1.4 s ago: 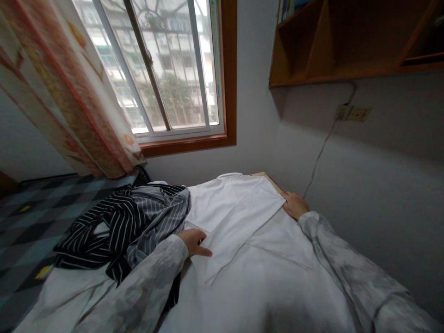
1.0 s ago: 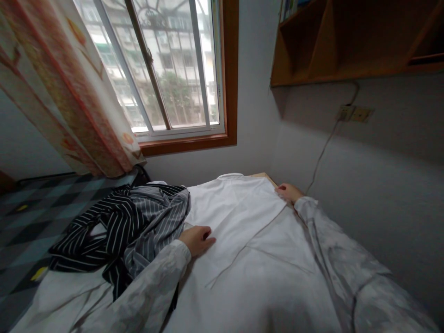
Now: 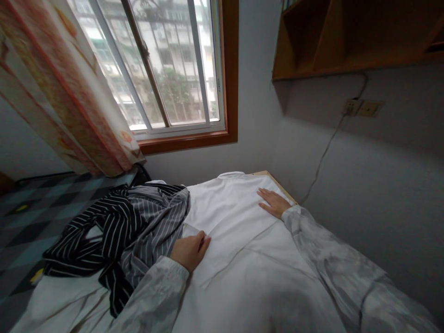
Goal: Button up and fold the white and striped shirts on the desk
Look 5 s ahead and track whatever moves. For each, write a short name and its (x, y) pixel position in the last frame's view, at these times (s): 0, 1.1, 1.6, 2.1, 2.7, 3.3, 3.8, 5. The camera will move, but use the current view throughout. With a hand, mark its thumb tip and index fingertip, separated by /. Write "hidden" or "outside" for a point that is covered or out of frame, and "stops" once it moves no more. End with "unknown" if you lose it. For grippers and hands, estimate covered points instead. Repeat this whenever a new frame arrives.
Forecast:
left hand: (208, 238)/(202, 245) (225, 227)/(223, 211) (223, 222)/(212, 207) (224, 215)/(212, 202) (238, 238)/(236, 219) (216, 252)/(216, 233) (213, 245)/(208, 246) (213, 262)/(218, 259)
right hand: (260, 204)/(256, 192) (255, 201)/(254, 189) (269, 200)/(273, 188) (268, 210)/(267, 196) (263, 229)/(261, 211) (300, 225)/(297, 212) (297, 226)/(299, 220) (229, 272)/(227, 264)

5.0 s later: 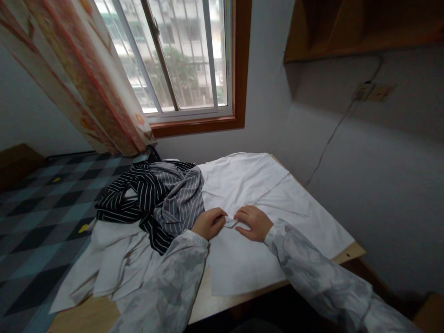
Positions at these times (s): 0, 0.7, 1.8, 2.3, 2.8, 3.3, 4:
left hand: (224, 220)/(228, 219) (229, 227)/(228, 224) (229, 228)/(230, 229) (228, 218)/(226, 210) (226, 219)/(218, 225) (219, 222)/(217, 224) (215, 195)/(204, 193)
right hand: (237, 228)/(235, 222) (237, 224)/(238, 226) (262, 208)/(257, 203) (241, 204)/(238, 188) (248, 192)/(248, 180) (264, 187)/(267, 176) (281, 187)/(285, 178)

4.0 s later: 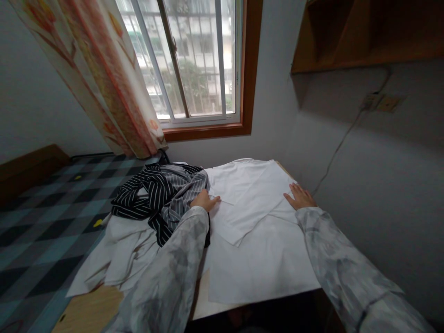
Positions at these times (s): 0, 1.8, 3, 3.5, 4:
white shirt: (258, 220) (282, 218) (271, 208) stops
left hand: (219, 198)/(209, 196) (259, 186)/(257, 191) (235, 190)/(231, 195) (234, 193)/(232, 197) (234, 195)/(232, 197)
right hand: (286, 194)/(290, 185) (269, 197)/(268, 203) (234, 171)/(238, 171) (232, 165)/(235, 169) (229, 163)/(232, 165)

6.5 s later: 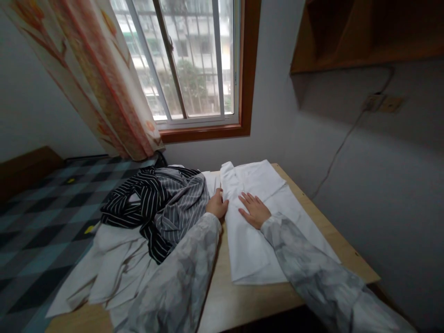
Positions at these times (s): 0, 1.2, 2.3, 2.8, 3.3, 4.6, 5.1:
white shirt: (264, 215) (256, 215) (241, 218) (233, 220) (231, 221) (243, 209) (245, 210)
left hand: (227, 201)/(223, 192) (224, 214)/(217, 211) (204, 215)/(197, 210) (193, 207)/(186, 208) (181, 212)/(177, 211) (186, 204)/(191, 201) (186, 260)/(204, 240)
right hand: (240, 210)/(238, 197) (275, 225)/(274, 209) (278, 193)/(283, 196) (282, 213)/(290, 218) (287, 186)/(290, 187) (308, 197)/(314, 194) (324, 231)/(312, 217)

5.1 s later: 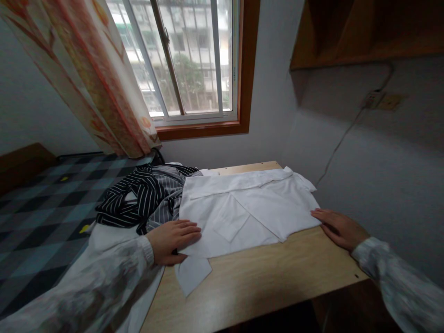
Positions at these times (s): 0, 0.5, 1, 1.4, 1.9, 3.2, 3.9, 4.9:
white shirt: (244, 208) (248, 197) (244, 193) (243, 193) (246, 192) stops
left hand: (185, 259)/(203, 239) (187, 215)/(183, 224) (190, 195)/(186, 202) (188, 196)/(187, 203) (204, 195)/(200, 190) (238, 221)/(238, 203) (198, 203)/(189, 204) (193, 188)/(187, 188)
right hand: (322, 228)/(310, 215) (316, 211)/(311, 211) (297, 186)/(298, 189) (294, 184)/(295, 186) (262, 186)/(262, 184) (252, 209)/(249, 194) (278, 196)/(279, 189) (259, 184)/(259, 182)

